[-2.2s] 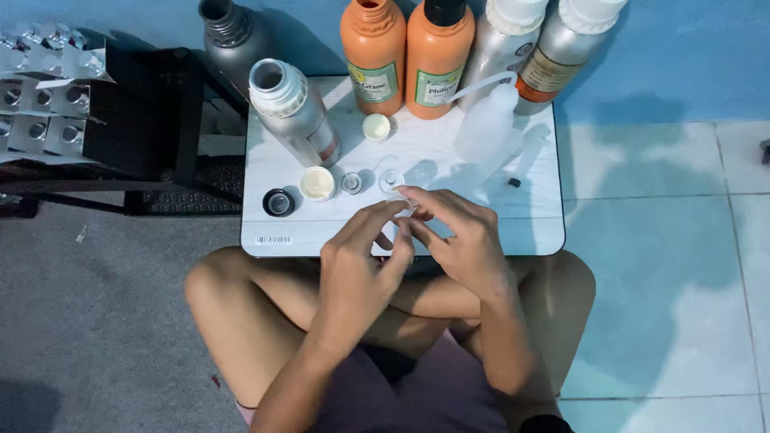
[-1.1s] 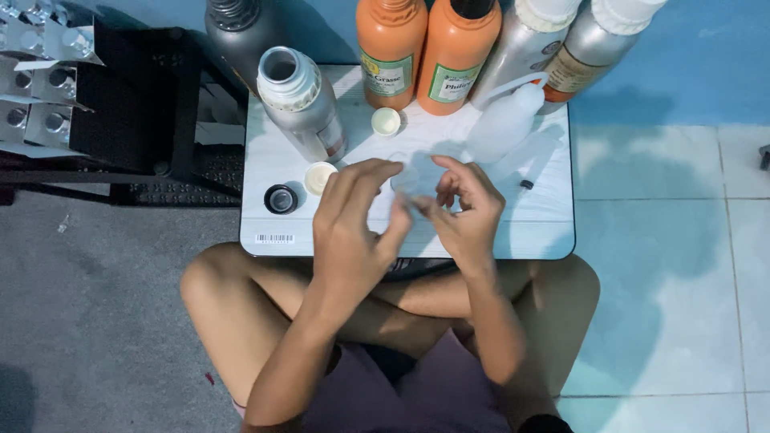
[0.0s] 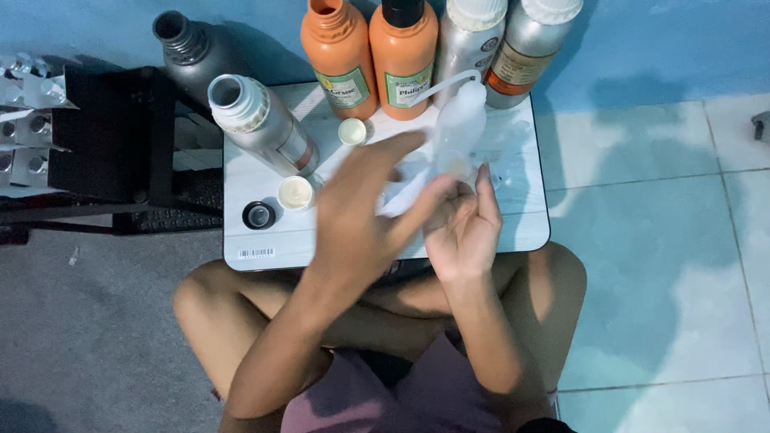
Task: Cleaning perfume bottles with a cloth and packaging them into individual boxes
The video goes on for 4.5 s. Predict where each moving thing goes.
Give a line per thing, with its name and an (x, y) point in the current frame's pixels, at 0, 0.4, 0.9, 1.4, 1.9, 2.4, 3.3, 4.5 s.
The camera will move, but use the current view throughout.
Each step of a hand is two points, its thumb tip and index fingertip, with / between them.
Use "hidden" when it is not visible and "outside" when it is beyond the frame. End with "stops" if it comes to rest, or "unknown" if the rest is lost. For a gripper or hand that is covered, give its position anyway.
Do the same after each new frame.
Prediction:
translucent plastic measuring cylinder: (455, 172) (438, 174) (424, 171) (422, 172) (427, 171) (425, 173) (426, 175) (436, 175)
left hand: (447, 184)/(421, 141) (348, 217)/(335, 177) (357, 197)/(346, 172) (350, 197)/(348, 171) (334, 223)/(349, 171) (329, 225)/(348, 171) (320, 231)/(347, 173) (324, 232)/(347, 171)
right hand: (486, 173)/(463, 160) (459, 171)/(440, 177) (446, 168)/(428, 174) (445, 171)/(426, 175) (445, 171)/(431, 171) (444, 172)/(432, 170) (442, 174)/(429, 170) (449, 175)/(438, 167)

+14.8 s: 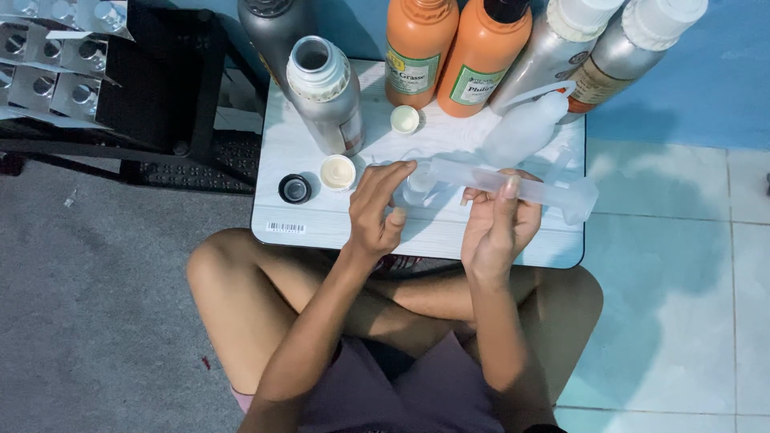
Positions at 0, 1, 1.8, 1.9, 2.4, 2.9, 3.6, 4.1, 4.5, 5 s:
translucent plastic measuring cylinder: (510, 184) (513, 185) (512, 185) (512, 185) (510, 189) (501, 203) (521, 185) (507, 171) (506, 159) (508, 157)
left hand: (396, 217)/(414, 163) (396, 216)/(415, 162) (396, 217)/(414, 162) (396, 216)/(415, 161) (396, 216)/(414, 162) (397, 216)/(414, 161) (403, 212)/(414, 162) (434, 188)/(413, 162) stops
right hand: (511, 187)/(507, 178) (514, 187)/(511, 178) (511, 187)/(507, 181) (511, 188)/(508, 181) (509, 191)/(509, 183) (480, 200)/(490, 191) (529, 185)/(511, 178) (510, 177)/(485, 176) (505, 173)/(479, 169) (510, 170)/(481, 172)

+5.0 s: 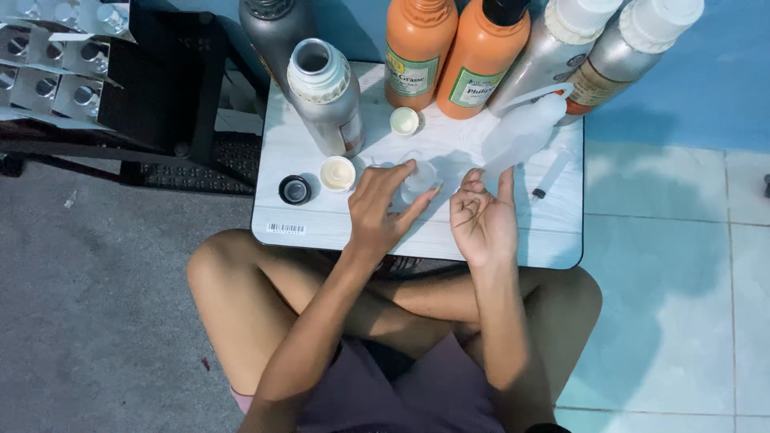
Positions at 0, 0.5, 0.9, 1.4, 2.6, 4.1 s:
silver spray pump head: hidden hidden hidden (374, 175) (374, 175) (364, 196)
left hand: (434, 187)/(413, 161) (432, 183)/(410, 157) (430, 188)/(411, 164) (432, 208)/(416, 186) (419, 220)/(403, 228) (356, 204)/(358, 183)
right hand: (509, 171)/(481, 173) (503, 189)/(486, 203) (442, 197)/(452, 175) (437, 208)/(453, 181) (444, 203)/(441, 188) (368, 246)/(379, 184)

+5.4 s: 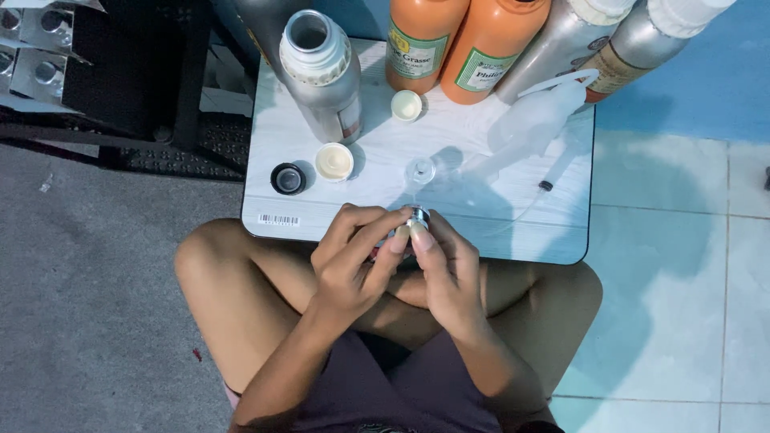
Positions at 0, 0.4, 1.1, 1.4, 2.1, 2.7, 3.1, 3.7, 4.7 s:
small clear plastic funnel: hidden hidden hidden hidden hidden (413, 210) (395, 215) hidden hidden
clear glass perfume bottle: (420, 174) (422, 176) (425, 179) (423, 186) (387, 225) (382, 288) (368, 288) (384, 147) (391, 112)
silver spray pump head: (416, 219) (430, 199) (428, 165) (424, 170) (383, 205) (371, 246) (363, 243) (395, 106) (408, 66)
open aluminium bottle with white neck: (322, 81) (322, 81) (322, 81) (322, 81) (322, 81) (322, 81) (322, 81) (336, 62) (357, 20)
left hand: (399, 232)/(405, 211) (424, 214)/(432, 181) (423, 167)/(433, 144) (424, 182)/(430, 150) (403, 217)/(397, 168) (367, 226)/(391, 235) (330, 204)/(358, 214) (304, 140)/(309, 86) (323, 112)/(330, 70)
right hand: (422, 233)/(401, 230) (445, 203)/(418, 215) (427, 198)/(437, 166) (418, 189)/(428, 186) (390, 226)/(388, 212) (400, 278)/(374, 238) (420, 263)/(406, 276) (356, 138)/(373, 108) (369, 98)/(376, 87)

